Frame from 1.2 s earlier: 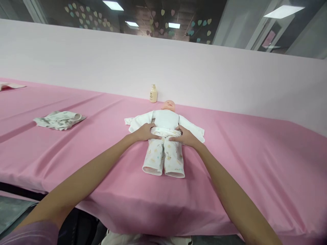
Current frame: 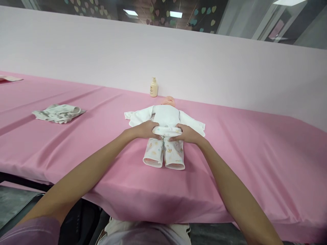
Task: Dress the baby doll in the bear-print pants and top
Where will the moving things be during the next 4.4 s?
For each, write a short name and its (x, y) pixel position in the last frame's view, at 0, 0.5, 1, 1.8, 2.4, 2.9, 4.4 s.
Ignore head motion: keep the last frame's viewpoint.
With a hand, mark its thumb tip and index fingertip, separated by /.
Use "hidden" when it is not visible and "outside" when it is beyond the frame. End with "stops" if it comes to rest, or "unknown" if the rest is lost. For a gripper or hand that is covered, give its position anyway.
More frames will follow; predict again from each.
white bear-print baby pants: (165, 147) (165, 147) (164, 148) (164, 152) (163, 159) (163, 164) (173, 167)
left hand: (163, 139)/(154, 132) (161, 145)/(158, 130) (156, 149)/(157, 135) (155, 163)/(152, 147) (154, 169)/(156, 154) (154, 165)/(152, 162) (155, 154)/(154, 136)
right hand: (169, 140)/(177, 133) (171, 146)/(175, 134) (171, 149)/(174, 136) (169, 161)/(176, 150) (167, 168)/(172, 155) (181, 168)/(173, 165) (187, 149)/(195, 137)

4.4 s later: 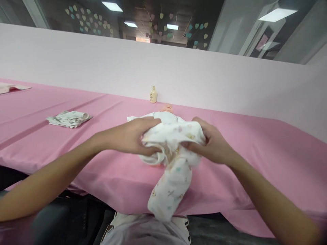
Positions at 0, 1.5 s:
white bear-print baby pants: (171, 157) (188, 101)
left hand: (158, 147)/(157, 135) (188, 62)/(168, 60)
right hand: (180, 143)/(186, 135) (197, 51)/(208, 56)

